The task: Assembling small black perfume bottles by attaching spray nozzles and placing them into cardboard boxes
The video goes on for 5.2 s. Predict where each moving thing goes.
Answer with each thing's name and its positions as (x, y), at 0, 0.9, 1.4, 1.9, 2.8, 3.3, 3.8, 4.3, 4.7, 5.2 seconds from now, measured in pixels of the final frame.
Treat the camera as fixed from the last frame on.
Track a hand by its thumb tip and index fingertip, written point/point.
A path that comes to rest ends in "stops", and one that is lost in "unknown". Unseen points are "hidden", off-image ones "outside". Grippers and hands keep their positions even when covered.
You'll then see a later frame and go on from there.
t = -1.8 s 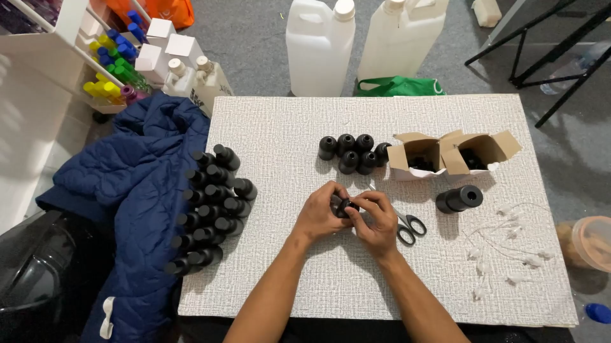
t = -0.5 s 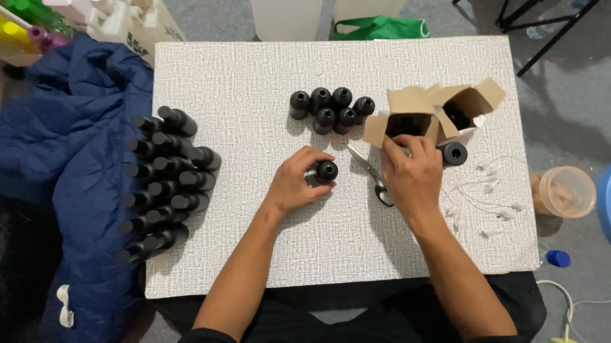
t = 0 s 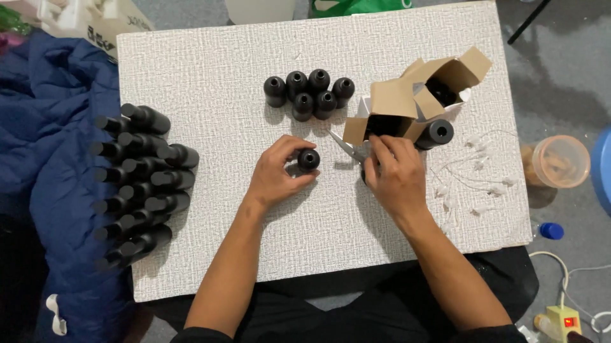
open white cardboard box: (388, 120) (382, 104) (375, 105) (375, 105) (381, 109) (374, 103) (367, 104) (361, 113) (351, 114) (351, 114)
right hand: (374, 151)/(371, 138) (382, 113)/(384, 123) (398, 151)/(397, 140) (410, 150)/(402, 143) (380, 128)/(373, 130) (379, 116)/(381, 129) (380, 119)/(383, 131) (380, 120)/(380, 120) (405, 167)/(402, 154) (404, 190)/(410, 175)

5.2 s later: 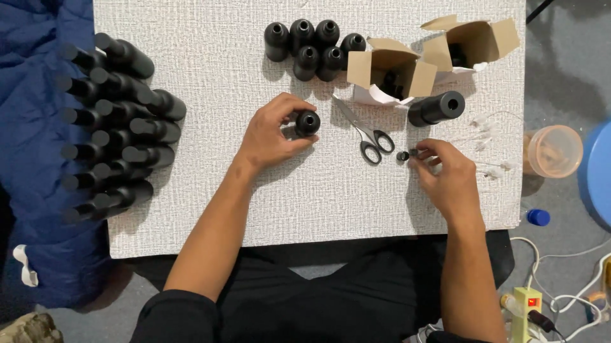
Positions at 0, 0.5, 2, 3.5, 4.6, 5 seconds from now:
small black perfume bottle: (305, 123) (306, 122) (295, 119) (279, 100) stops
clear spray pump with dip tube: hidden hidden (438, 171) (280, 159) hidden hidden
left hand: (317, 138)/(316, 110) (318, 137)/(316, 108) (296, 136)/(303, 94) (293, 141)/(306, 131) (304, 126)/(309, 130) (311, 129)/(326, 125)
right hand: (410, 162)/(419, 147) (399, 157)/(408, 134) (435, 169)/(444, 161) (322, 153)/(324, 151) (367, 154)/(375, 142) (364, 152)/(372, 148)

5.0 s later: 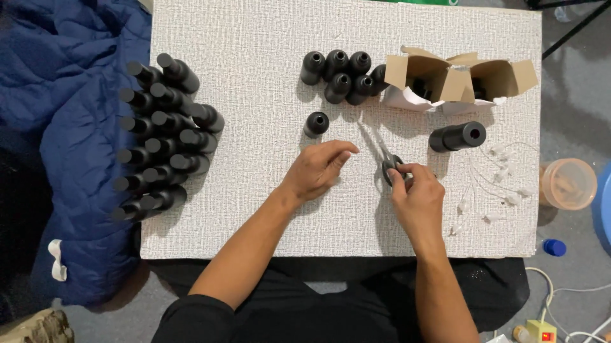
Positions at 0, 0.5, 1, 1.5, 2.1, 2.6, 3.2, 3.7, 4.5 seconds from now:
black-handled scissors: (389, 159) (390, 155) (371, 167) (366, 167) (360, 165) (358, 164) (357, 165) (383, 165) (413, 162)
clear spray pump with dip tube: hidden hidden (334, 187) (332, 188) (328, 192) (329, 189) (328, 189) (327, 190) (308, 150)
left hand: (348, 152)/(360, 148) (341, 148)/(352, 152) (345, 148)/(357, 136) (348, 150)/(357, 139) (350, 148)/(355, 144) (348, 147)/(354, 142) (347, 147)/(353, 143) (345, 144)/(351, 141) (330, 139)/(325, 141)
right hand: (390, 174)/(398, 171) (371, 174)/(377, 166) (354, 183)/(364, 176) (350, 185)/(358, 180) (345, 185)/(350, 182) (345, 183)/(352, 182) (346, 184)/(352, 182) (366, 169)/(374, 175) (360, 177)/(366, 157)

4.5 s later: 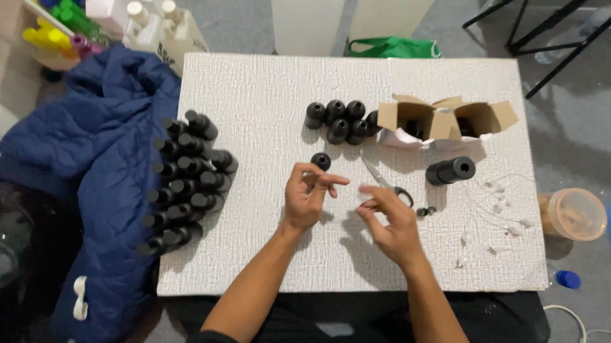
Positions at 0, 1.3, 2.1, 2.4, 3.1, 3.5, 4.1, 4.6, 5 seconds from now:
small black perfume bottle: (320, 163) (322, 181) (315, 175) stops
clear spray pump with dip tube: (310, 183) (384, 162) (399, 161) (399, 158) (361, 163) (351, 166) (342, 170) stops
left hand: (328, 173)/(325, 176) (345, 181)/(341, 164) (339, 176)/(330, 163) (339, 175)/(332, 161) (343, 181)/(337, 166) (342, 182)/(338, 168) (340, 182)/(336, 169) stops
right hand: (357, 207)/(361, 189) (385, 166)/(394, 156) (398, 163)/(409, 153) (398, 161)/(408, 153) (361, 167)/(370, 157) (352, 169)/(356, 162) (343, 172)/(346, 165) (337, 175)/(340, 169) (337, 176)/(340, 168)

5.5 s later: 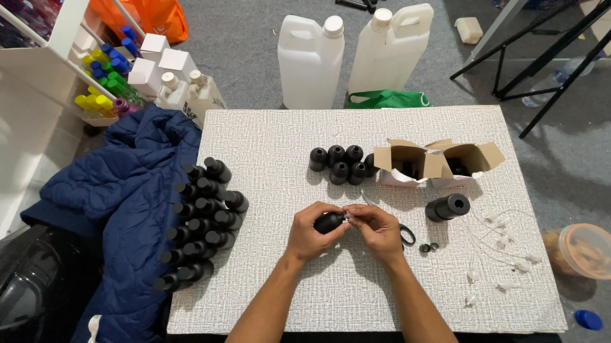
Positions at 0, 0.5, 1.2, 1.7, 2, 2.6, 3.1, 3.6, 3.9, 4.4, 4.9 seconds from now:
left hand: (349, 224)/(343, 213) (347, 224)/(343, 213) (347, 224)/(341, 212) (347, 224)/(340, 211) (346, 224)/(342, 212) (348, 227)/(342, 214) (348, 226)/(340, 206) (347, 227)/(342, 213) (348, 227)/(343, 214) (350, 237)/(344, 214) (349, 233)/(343, 214)

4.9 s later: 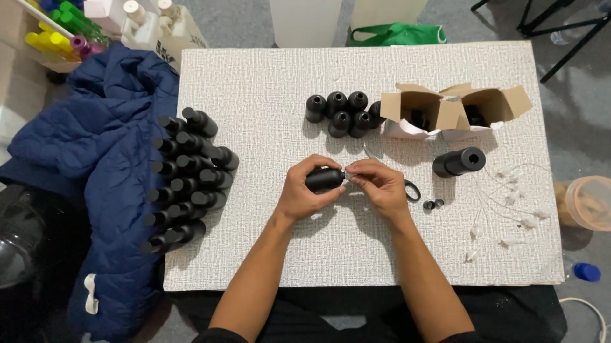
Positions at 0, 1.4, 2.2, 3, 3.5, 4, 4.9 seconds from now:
small black sprayer collar: (429, 205) (429, 205) (416, 206) (424, 219) (435, 215) (430, 208) (429, 193)
left hand: (345, 190)/(338, 170) (345, 177)/(340, 167) (343, 180)/(336, 172) (340, 191)/(337, 181) (338, 188)/(335, 179) (339, 181)/(336, 171) (346, 173)/(342, 164)
right hand: (349, 179)/(351, 172) (370, 172)/(369, 164) (417, 201)/(421, 198) (424, 207)/(432, 211) (434, 204)/(441, 209) (428, 202)/(436, 204) (428, 192)/(437, 194)

